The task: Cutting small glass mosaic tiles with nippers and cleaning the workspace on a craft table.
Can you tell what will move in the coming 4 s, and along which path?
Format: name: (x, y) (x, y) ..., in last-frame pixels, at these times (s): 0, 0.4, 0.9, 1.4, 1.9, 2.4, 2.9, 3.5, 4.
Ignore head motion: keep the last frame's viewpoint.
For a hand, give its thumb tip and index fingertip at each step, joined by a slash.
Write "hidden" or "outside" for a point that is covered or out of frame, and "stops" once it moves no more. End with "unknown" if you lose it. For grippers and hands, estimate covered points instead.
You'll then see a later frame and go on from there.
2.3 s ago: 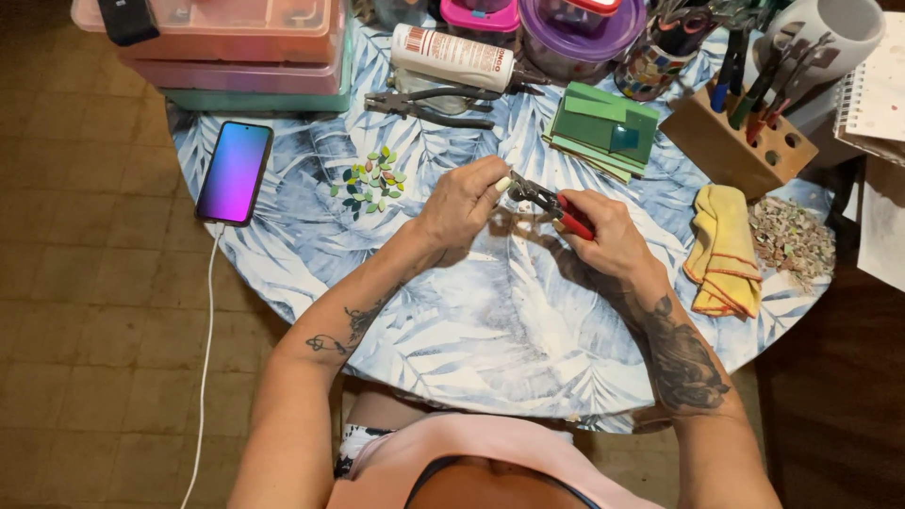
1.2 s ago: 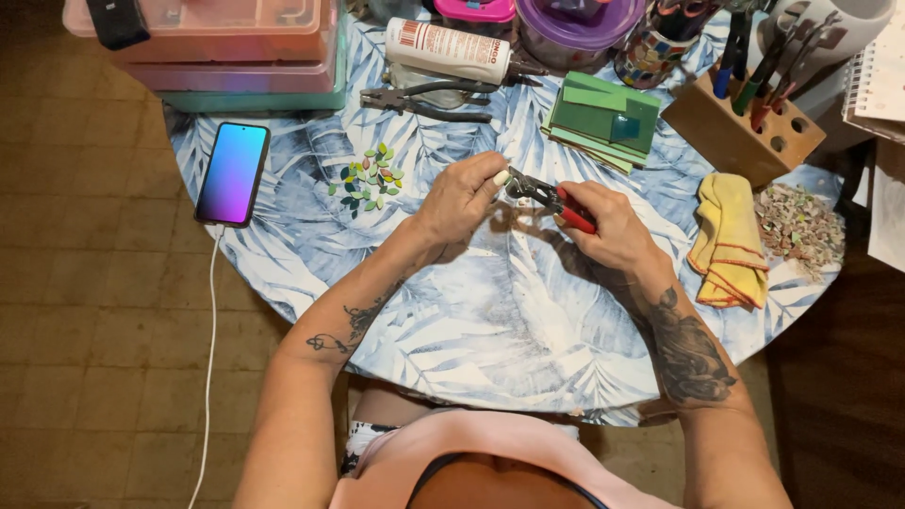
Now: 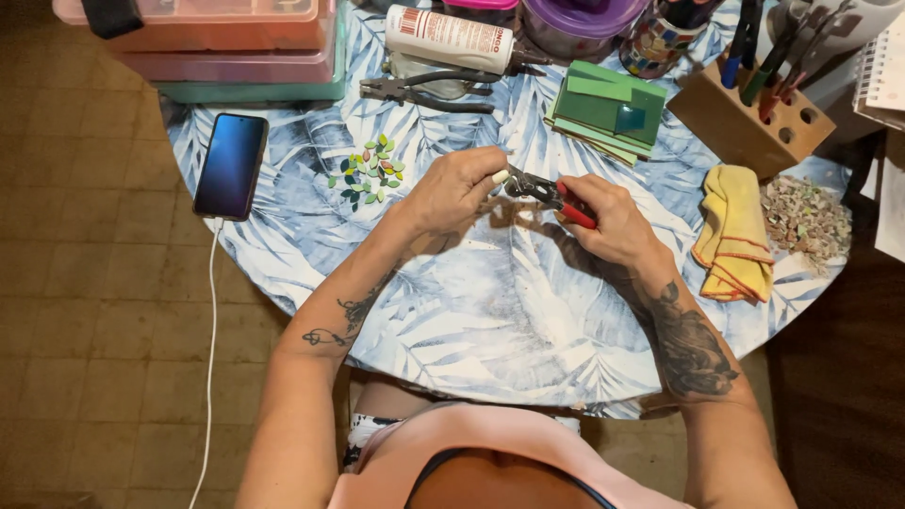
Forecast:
right hand: (565, 222)/(558, 182) (573, 226)/(560, 198) (565, 225)/(556, 184) (574, 227)/(564, 201) (568, 222)/(560, 182) stops

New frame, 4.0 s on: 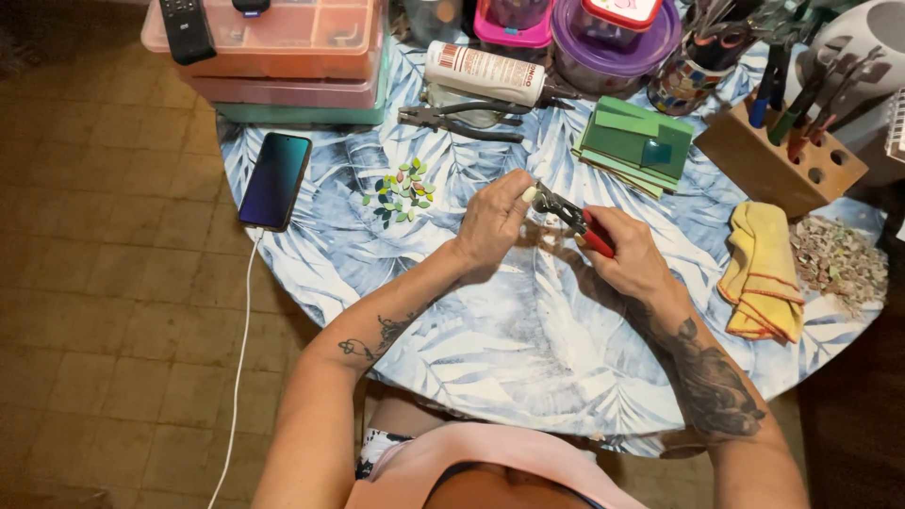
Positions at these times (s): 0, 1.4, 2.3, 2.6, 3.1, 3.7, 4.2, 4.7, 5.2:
red-handled tile nippers: (571, 216) (573, 220) (571, 221) (603, 213) (591, 220) (583, 220) (584, 218) stops
small green glass piece: (536, 185) (533, 192) (532, 197) (539, 205) (551, 218) (567, 235) (564, 237) (571, 232) (572, 228)
left hand: (531, 190)/(526, 205) (519, 196)/(537, 193) (517, 205)/(536, 199) (539, 222)/(555, 215) (563, 239)/(555, 254) (562, 233)/(567, 235) (558, 230)/(562, 234) (560, 227)/(568, 236) (562, 225)/(571, 231)
right hand: (584, 248)/(583, 215) (586, 253)/(580, 210) (588, 250)/(579, 217) (572, 234)/(579, 210) (565, 248)/(568, 224) (571, 247)/(576, 213) (567, 242)/(574, 208) stops

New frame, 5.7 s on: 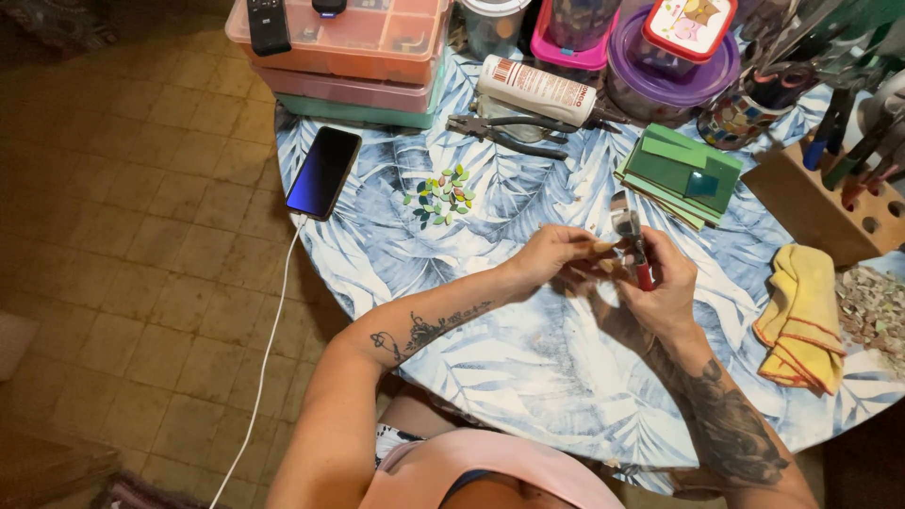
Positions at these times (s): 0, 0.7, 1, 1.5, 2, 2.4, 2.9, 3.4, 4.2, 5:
red-handled tile nippers: (635, 242) (651, 225) (648, 226) (645, 227) (642, 225) (639, 227) (641, 229) (636, 220) (382, 332) (380, 321)
yellow cloth: (800, 317) (800, 317) (800, 317) (800, 317) (800, 317) (800, 317) (800, 317) (800, 317) (809, 308) (520, 250)
small green glass piece: (612, 252) (538, 173) (534, 167) (532, 163) (506, 129) (433, 175) hidden hidden hidden hidden
left hand: (599, 245)/(605, 253) (534, 171)/(546, 162) (525, 175)/(539, 155) (522, 174)/(537, 149) (501, 136)/(507, 119) (424, 177)/(427, 164) (451, 210)/(450, 206) (555, 262)/(552, 181) (385, 326)/(414, 327) (373, 316)/(406, 323)
right hand: (612, 260)/(631, 232) (618, 249)/(633, 225) (617, 250)/(631, 225) (618, 250)/(631, 226) (617, 251)/(628, 225) (611, 254)/(627, 226) (615, 255)/(628, 228) (605, 254)/(649, 209) (801, 323)/(823, 303) (484, 265)/(480, 249)

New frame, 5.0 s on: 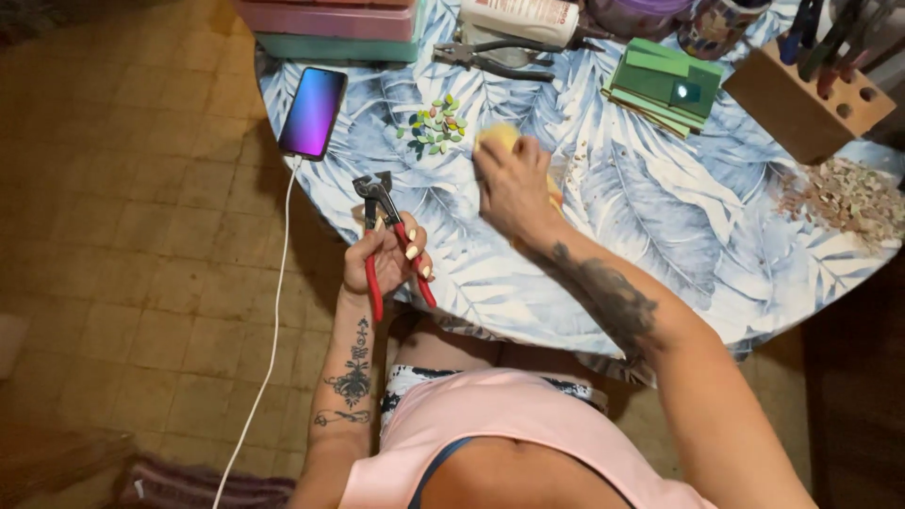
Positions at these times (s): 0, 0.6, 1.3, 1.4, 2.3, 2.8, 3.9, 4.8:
red-handled tile nippers: (387, 233) (398, 235) (399, 236) (398, 238) (396, 237) (397, 242) (394, 239) (352, 274)
yellow cloth: (515, 163) (585, 154) (596, 191) (596, 191) (569, 133) (609, 171) (610, 187) (419, 217)
left hand: (380, 228)/(413, 236) (400, 228)/(425, 242) (403, 229)/(427, 242) (404, 230)/(427, 242) (400, 228)/(430, 236) (404, 231)/(431, 238) (391, 240)/(417, 246) (349, 271)/(373, 293)
right hand: (482, 178)/(476, 164) (566, 149)/(583, 123) (638, 112)/(680, 88) (639, 106)/(678, 89) (544, 132)/(560, 113) (589, 163)/(599, 142) (599, 117)/(625, 107) (399, 247)/(386, 222)

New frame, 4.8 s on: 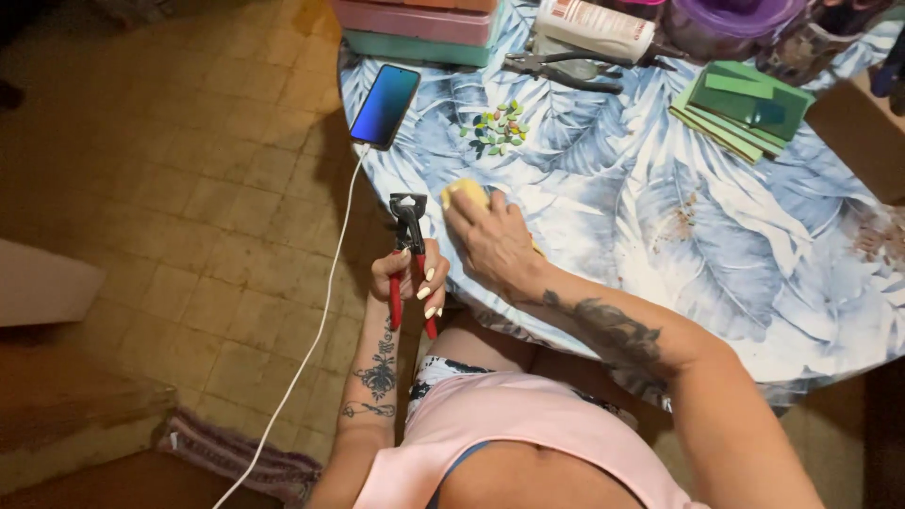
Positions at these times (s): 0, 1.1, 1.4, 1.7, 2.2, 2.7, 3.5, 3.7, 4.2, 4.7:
red-handled tile nippers: (410, 254) (490, 208) (498, 203) (515, 197) stops
yellow cloth: (478, 209) (812, 211) (606, 215) (672, 150) (817, 179) (838, 103) (742, 194) (793, 185) (830, 155) (814, 201)
left hand: (408, 251)/(427, 275) (495, 208)/(510, 232) (500, 202)/(516, 218) (517, 200)/(532, 217) (522, 196)/(533, 214) (518, 195)/(533, 212) (517, 197)/(532, 213) stops
right hand: (456, 235)/(447, 210) (786, 227)/(797, 187) (607, 240)/(588, 216) (658, 171)/(653, 147) (786, 179)/(797, 167) (811, 118)/(819, 92) (726, 213)/(721, 181) (782, 186)/(770, 170) (811, 169)/(815, 139) (791, 225)/(811, 197)

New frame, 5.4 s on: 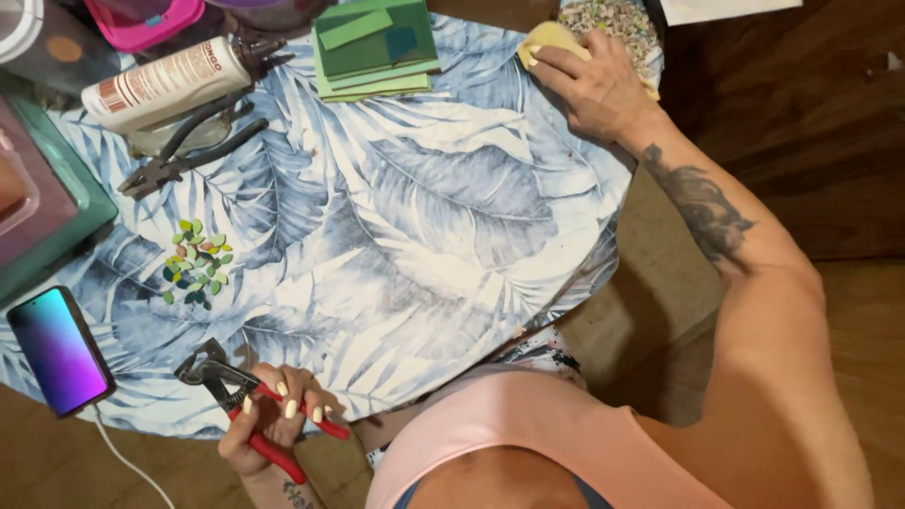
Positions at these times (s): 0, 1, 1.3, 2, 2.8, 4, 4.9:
red-handled tile nippers: (245, 399) (253, 400) (253, 390) (221, 464) (199, 496) outside (385, 159)
yellow cloth: (566, 57) (534, 142) (551, 169) (476, 210) (302, 192) (290, 392) (568, 145)
left hand: (251, 406)/(283, 393) (258, 401)/(290, 394) (260, 396)/(287, 386) (232, 481)/(268, 461) outside/(245, 503) outside (405, 151)/(421, 154)
right hand: (559, 88)/(531, 60) (542, 166)/(520, 149) (571, 186)/(553, 174) (526, 219)/(493, 209) (331, 197)/(307, 182) (325, 395)/(298, 388) (428, 232)/(421, 142)

